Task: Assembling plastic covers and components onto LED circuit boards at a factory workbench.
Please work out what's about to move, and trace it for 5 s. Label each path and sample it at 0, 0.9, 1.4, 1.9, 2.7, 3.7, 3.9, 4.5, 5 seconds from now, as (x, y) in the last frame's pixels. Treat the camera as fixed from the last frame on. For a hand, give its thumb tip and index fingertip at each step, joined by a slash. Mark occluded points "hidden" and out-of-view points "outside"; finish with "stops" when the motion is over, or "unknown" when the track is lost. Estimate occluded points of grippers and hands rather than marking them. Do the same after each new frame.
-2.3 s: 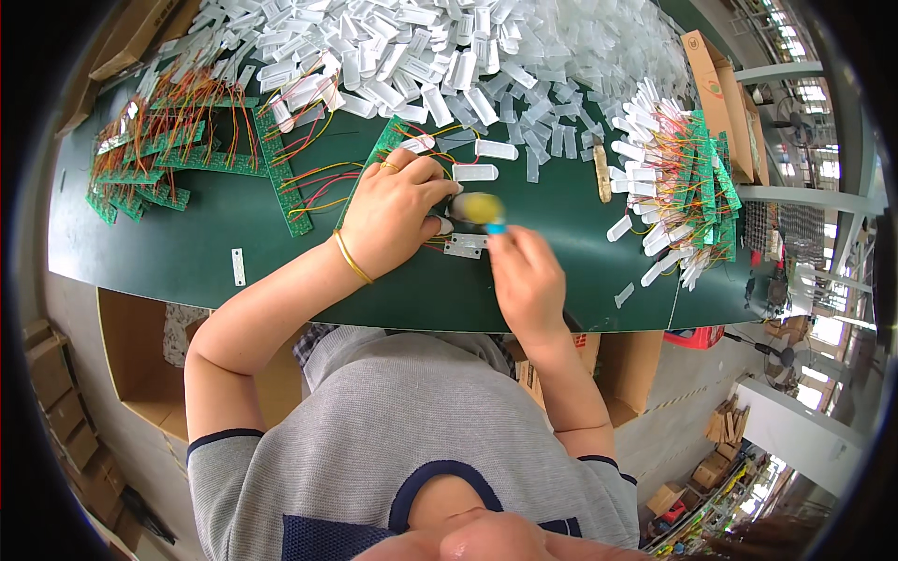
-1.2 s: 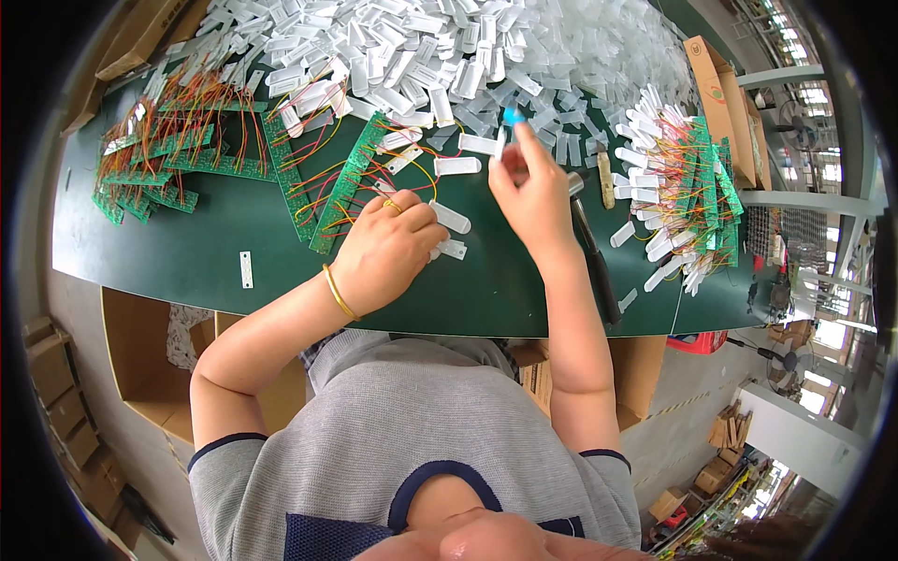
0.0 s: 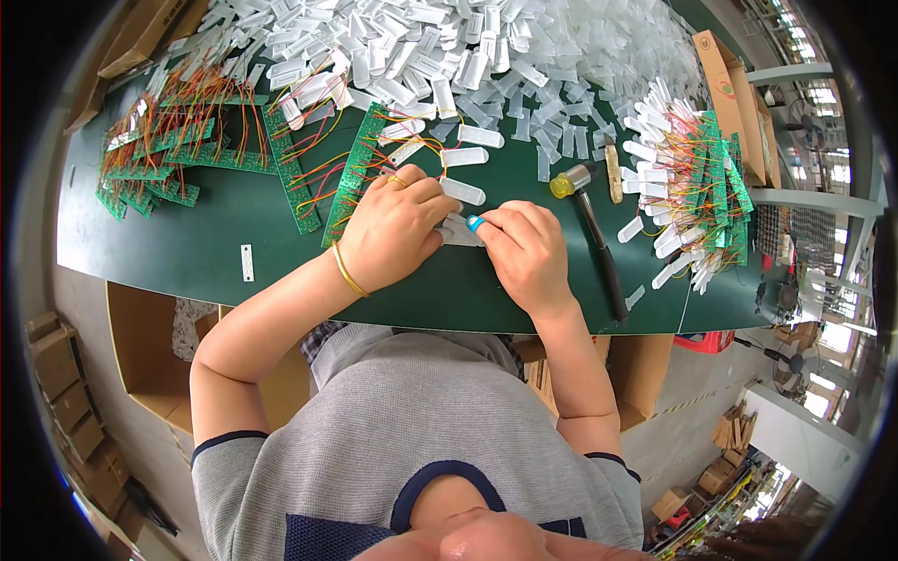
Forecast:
yellow-faced mallet: (591, 224) (591, 224) (591, 224) (591, 224) (591, 224) (525, 249) (561, 228) (576, 218) (588, 209)
white plastic LED housing: (460, 226) (458, 226) (459, 225) (461, 225) (455, 218) (459, 218) (456, 214) (452, 181) (475, 185)
white plastic LED housing: hidden hidden hidden hidden hidden hidden hidden (492, 62) (468, 220)
clear plastic cover: hidden hidden hidden (510, 201) (454, 217) hidden hidden hidden hidden
left hand: (430, 234)/(448, 212) (422, 230)/(440, 213) (422, 236)/(443, 210) (429, 239)/(443, 211) (425, 238)/(445, 204) (432, 237)/(443, 201) (421, 234)/(432, 197) (414, 211)/(430, 180) (419, 255)/(437, 241)
right hand: (478, 235)/(479, 227) (477, 241)/(474, 234) (486, 213)/(496, 206) (520, 210)/(524, 207) (478, 227)/(480, 221) (515, 257)/(519, 244) (547, 229)/(552, 219) (495, 84)/(487, 69) (476, 231)/(487, 219)

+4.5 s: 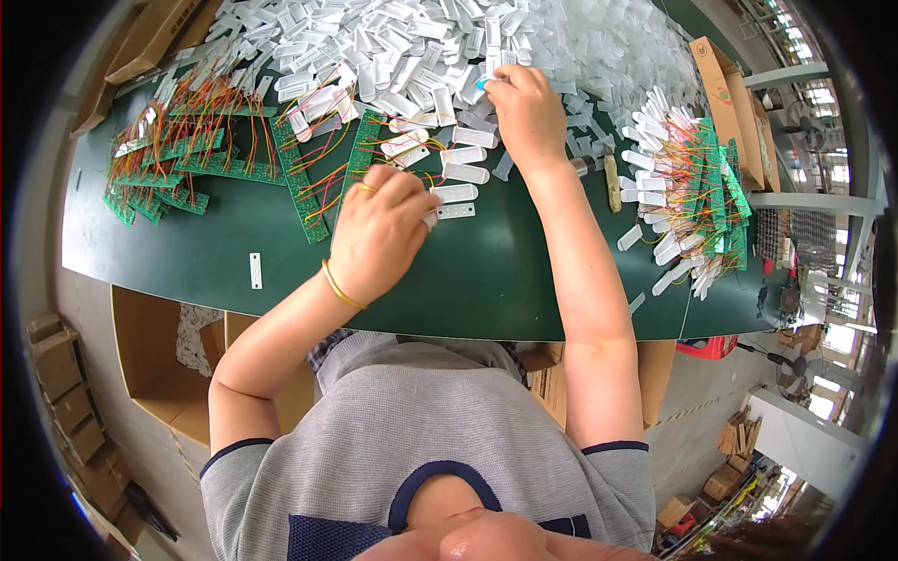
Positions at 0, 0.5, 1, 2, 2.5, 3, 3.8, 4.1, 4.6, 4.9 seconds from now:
yellow-faced mallet: (575, 228) (586, 219) (586, 219) (586, 219) (586, 219) (586, 219) (586, 219) (586, 219) (528, 244) (501, 264)
white plastic LED housing: (455, 194) (476, 198) stops
white plastic LED housing: (492, 76) (470, 231) (465, 232) stops
clear plastic cover: hidden hidden hidden hidden (503, 186) (511, 199) (456, 234) hidden hidden hidden
left hand: (418, 223)/(433, 192) (423, 265)/(441, 252) (441, 244)/(457, 216) (425, 245)/(449, 223) (426, 248)/(446, 223) (430, 266)/(447, 223) (427, 266)/(444, 218) (428, 266)/(444, 218) (430, 265)/(447, 204) (432, 262)/(451, 193)
right hand: (495, 98)/(487, 83) (479, 242)/(489, 230) (477, 239)/(480, 226) (475, 248)/(467, 242) (515, 193)/(515, 177) (515, 215)/(525, 193) (468, 245)/(469, 236) (480, 242)/(487, 233) (529, 251)/(532, 233) (496, 276)/(497, 258)

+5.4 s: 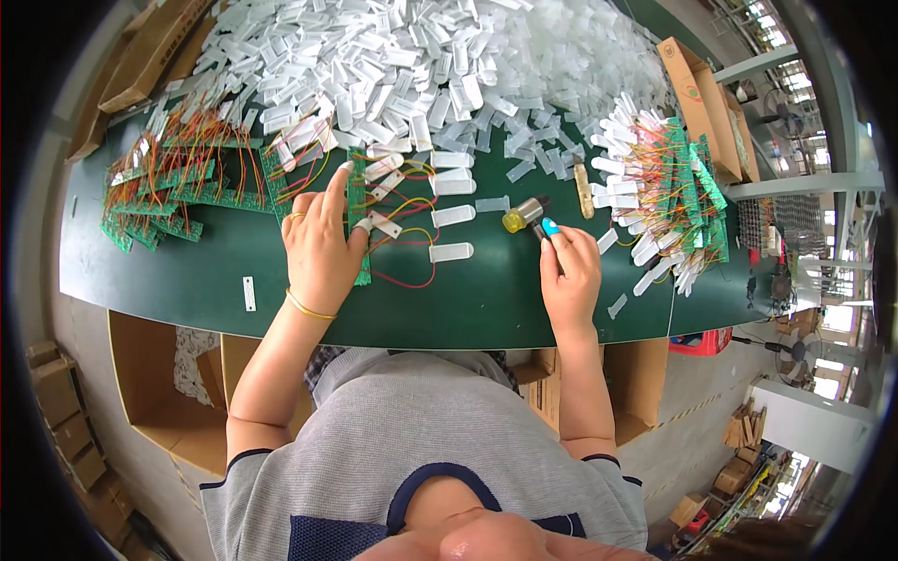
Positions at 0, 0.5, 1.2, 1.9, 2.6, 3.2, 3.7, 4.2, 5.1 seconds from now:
yellow-faced mallet: (544, 241) (547, 241) (549, 241) (574, 243) (574, 253) stops
green circuit board with wired LEDs: (358, 215) (426, 177) hidden hidden hidden hidden hidden hidden hidden
green circuit board with wired LEDs: (279, 194) (279, 194) (289, 202) (297, 204) (280, 252) (332, 230) (331, 237) (332, 242) (334, 244)
white plastic LED housing: (453, 215) (428, 240) hidden hidden hidden hidden hidden hidden hidden
white plastic LED housing: (450, 252) (403, 258) hidden hidden hidden hidden hidden hidden hidden
heap of white plastic housings: (368, 67) (368, 67) (368, 67) (368, 67) (346, 39) (315, 14) (350, 24) (367, 42) (391, 61)
left hand: (351, 225)/(341, 167) (376, 197)/(403, 147) (278, 211)/(265, 208) (294, 215)/(275, 164) (277, 266)/(261, 211) (325, 250)/(324, 202) (323, 259)/(321, 208) stops
right hand: (541, 241)/(545, 230) (465, 188)/(484, 162) (545, 259)/(558, 240) (567, 248)/(576, 233) (296, 154)/(290, 123) (385, 62)/(380, 42) (292, 41)/(291, 23) outside (454, 194)/(472, 179)

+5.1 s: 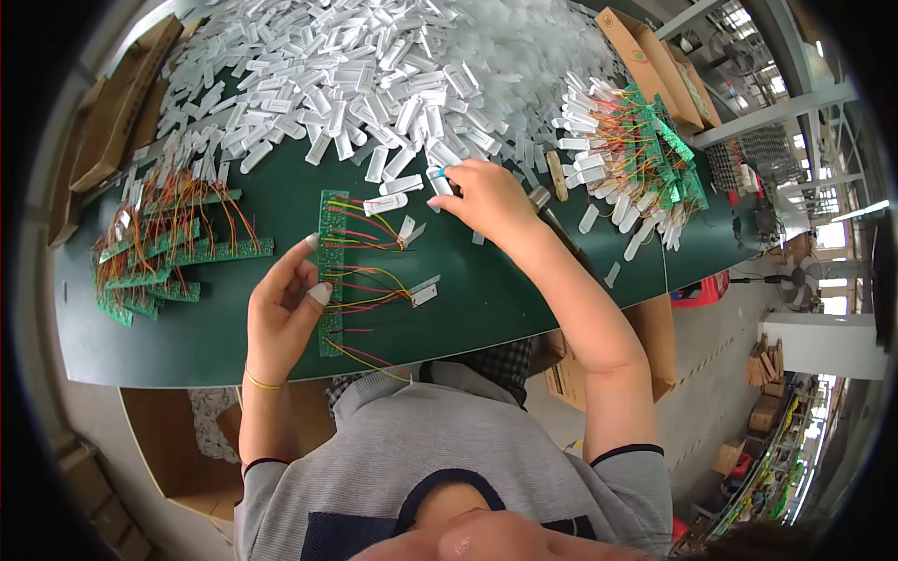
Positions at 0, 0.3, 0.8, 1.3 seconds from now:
green circuit board with wired LEDs: (331, 272) (342, 251) (354, 277) (349, 259)
white plastic LED housing: (439, 184) (460, 169) (495, 250) (487, 265)
left hand: (322, 290)/(313, 239) (337, 273)/(334, 218) (402, 236)/(414, 203) (393, 367)/(421, 355)
right hand: (436, 200)/(449, 182) (457, 189)/(460, 149) (490, 248)/(494, 235) (482, 262)/(486, 252)

